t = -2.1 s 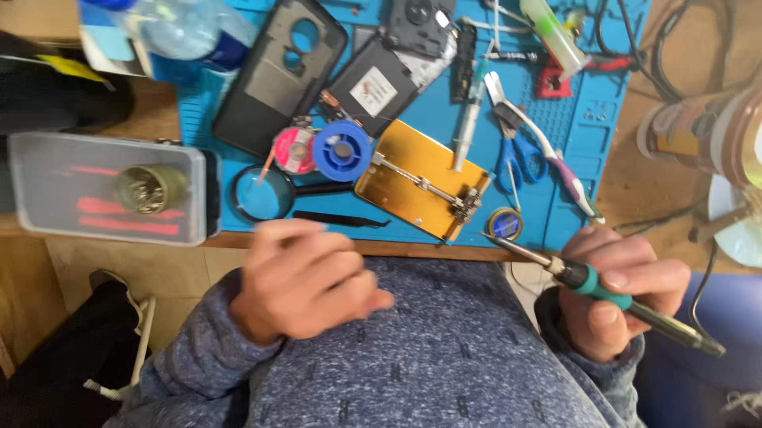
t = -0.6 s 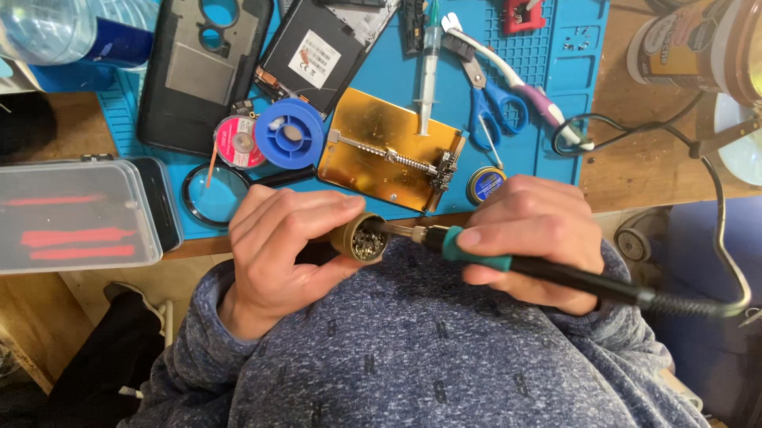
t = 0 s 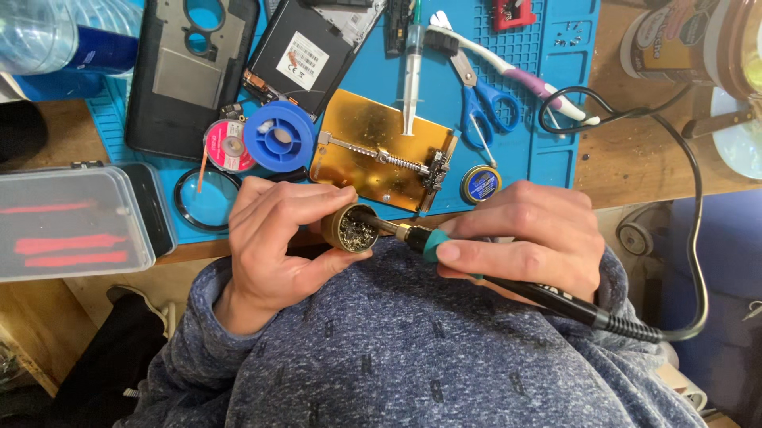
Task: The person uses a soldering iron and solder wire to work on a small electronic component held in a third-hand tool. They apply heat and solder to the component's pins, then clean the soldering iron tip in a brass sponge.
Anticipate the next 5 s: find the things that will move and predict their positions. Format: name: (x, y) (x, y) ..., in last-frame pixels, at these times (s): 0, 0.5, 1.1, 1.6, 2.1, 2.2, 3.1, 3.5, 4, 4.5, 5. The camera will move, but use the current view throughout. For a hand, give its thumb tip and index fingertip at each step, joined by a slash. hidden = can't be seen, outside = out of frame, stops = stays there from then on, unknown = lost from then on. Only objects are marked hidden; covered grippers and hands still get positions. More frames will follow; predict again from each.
soldering iron with teal grip: (482, 265) (495, 251) (493, 245) (507, 246) (508, 249) (503, 252) (495, 268) (491, 269) (488, 269) (490, 266) (555, 249)
small cup of brass tip-cleaning sponge: (351, 227) (351, 229) (356, 229) (357, 230) (361, 231) (360, 231) (360, 226) (362, 225) (365, 225) (363, 225) (298, 246)
left hand: (371, 252)/(347, 197) (367, 251)/(352, 193) (365, 248)/(356, 195) (370, 243)/(355, 197) (373, 251)/(358, 198) (375, 250)/(358, 197) (374, 248)/(354, 195) (375, 246)/(354, 193) (378, 238)/(357, 193) (376, 240)/(355, 194) (335, 259)/(283, 199)
right hand: (441, 268)/(441, 251) (470, 263)/(469, 245) (452, 262)/(467, 228) (475, 262)/(484, 231) (471, 262)/(479, 240) (464, 265)/(471, 241) (449, 275)/(459, 252) (447, 275)/(464, 251) (446, 277)/(459, 252) (446, 274)/(464, 248) (562, 273)/(571, 240)

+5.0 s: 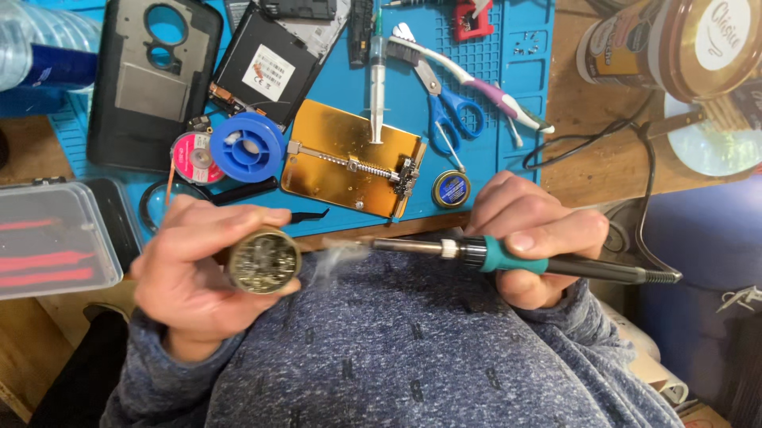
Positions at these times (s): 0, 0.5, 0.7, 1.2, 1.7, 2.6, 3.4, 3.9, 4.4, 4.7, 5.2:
soldering iron with teal grip: (510, 256) (516, 239) (506, 251) (502, 251) (479, 257) (468, 269) (494, 238) (536, 212) (565, 203) (573, 188) (569, 186)
small cup of brass tip-cleaning sponge: (263, 262) (201, 286) (331, 243) (346, 227) (352, 233) (357, 225) (341, 227) (153, 269) (64, 261) (70, 252) (78, 243)
left hand: (304, 272)/(250, 215) (246, 294)/(209, 243) (345, 242)/(327, 209) (339, 209)/(341, 197) (358, 244)/(342, 199) (357, 231)/(344, 195) (348, 237)/(322, 196) (205, 274)/(107, 235) (87, 268)/(52, 265) (94, 259)/(57, 261) (202, 343)/(227, 317)
right hand: (516, 278)/(523, 247) (531, 256)/(529, 226) (511, 266)/(512, 237) (486, 269)/(495, 242) (444, 272)/(445, 252) (432, 287)/(427, 263) (478, 254)/(482, 225) (558, 223)/(549, 200) (567, 214)/(570, 193) (584, 201)/(579, 177) (570, 197)/(578, 176)

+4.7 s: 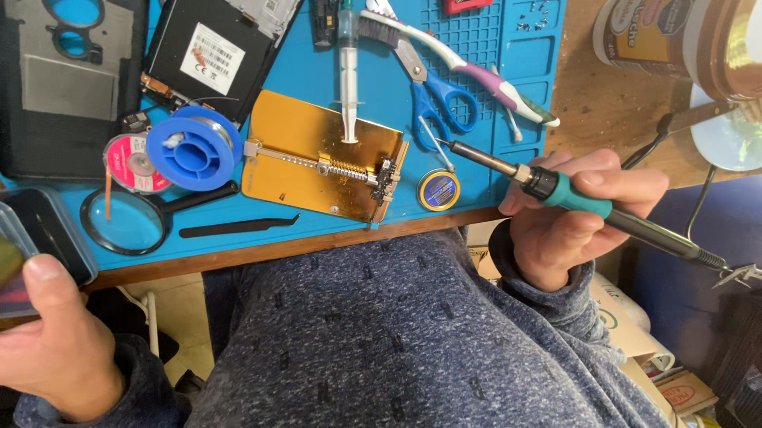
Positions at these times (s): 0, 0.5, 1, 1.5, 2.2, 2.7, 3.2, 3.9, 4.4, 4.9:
soldering iron with teal grip: (579, 200) (574, 197) (577, 197) (555, 216) (544, 205) (553, 208) (537, 223) (509, 219) stops
small cup of brass tip-cleaning sponge: (6, 259) outside outside outside outside outside hidden hidden hidden hidden
gold clamp holder with small circuit board: (323, 157) (323, 157) (322, 158) (317, 155) (318, 154) (316, 145) stops
left hand: (37, 265)/outside (165, 354)/(189, 328) (417, 215)/(354, 237) (376, 200)/(338, 206) (382, 211)/(345, 179) (353, 207)/(351, 175) (345, 196)/(354, 181) (331, 206)/(336, 188) (330, 200)/(330, 186) (322, 198)/(329, 187)
right hand: (590, 220)/(587, 184) (574, 214)/(586, 183) (564, 203)/(583, 182) (546, 221)/(564, 202) (537, 211)/(559, 195) (547, 220)/(569, 197) (538, 232)/(549, 210) (510, 229)/(521, 209) (501, 227)/(511, 210) (499, 229)/(506, 208)

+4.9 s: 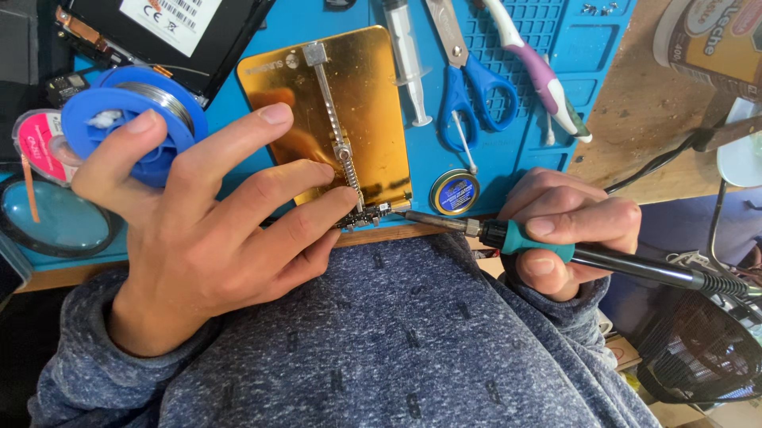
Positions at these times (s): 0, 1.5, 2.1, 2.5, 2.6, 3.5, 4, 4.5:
soldering iron with teal grip: (548, 244) (546, 246) (547, 247) (546, 247) (546, 247) (564, 221) (554, 200) (554, 201)
left hand: (335, 202)/(340, 184) (318, 199)/(334, 183) (318, 200)/(335, 183) (330, 203)/(337, 183) (327, 202)/(336, 184) (338, 216)/(346, 185) (333, 217)/(341, 188) (334, 221)/(344, 189)
right hand: (540, 254)/(548, 229) (538, 257)/(547, 234) (539, 258)/(551, 233) (537, 260)/(551, 234) (537, 259)/(550, 234) (577, 233)/(572, 202) (565, 203)/(555, 180) (558, 201)/(552, 181)

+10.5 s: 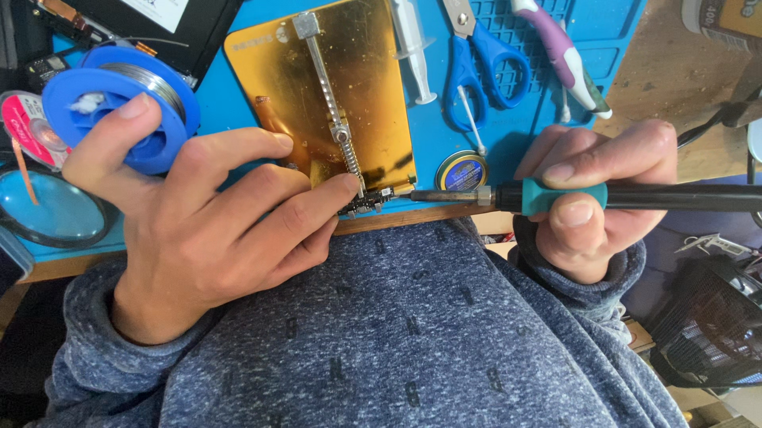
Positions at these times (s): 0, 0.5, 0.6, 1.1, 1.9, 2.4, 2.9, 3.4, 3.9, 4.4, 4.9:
soldering iron with teal grip: (567, 197) (566, 200) (566, 200) (570, 205) (564, 206) (564, 210) (564, 211) (561, 225) (607, 238) (573, 256) (564, 259)
gold clamp holder with small circuit board: (324, 102) (324, 101) (324, 101) (324, 101) (323, 102) (324, 103) (325, 102) (323, 105) (335, 96) (361, 87) (358, 85)
left hand: (338, 201)/(343, 169) (336, 197)/(344, 171) (338, 199)/(344, 169) (332, 199)/(344, 172) (327, 197)/(345, 172) (335, 200)/(344, 172) (340, 208)/(345, 172) (327, 205)/(341, 205) (334, 188)/(345, 229) (375, 181)/(377, 223) (380, 175)/(375, 222)
right hand: (574, 198)/(575, 174) (570, 202)/(574, 178) (568, 203)/(572, 179) (576, 205)/(584, 181) (568, 206)/(579, 184) (570, 214)/(580, 189) (567, 215)/(577, 191) (556, 228)/(574, 203) (612, 252)/(625, 223) (593, 265)/(604, 257) (575, 277)/(585, 259)

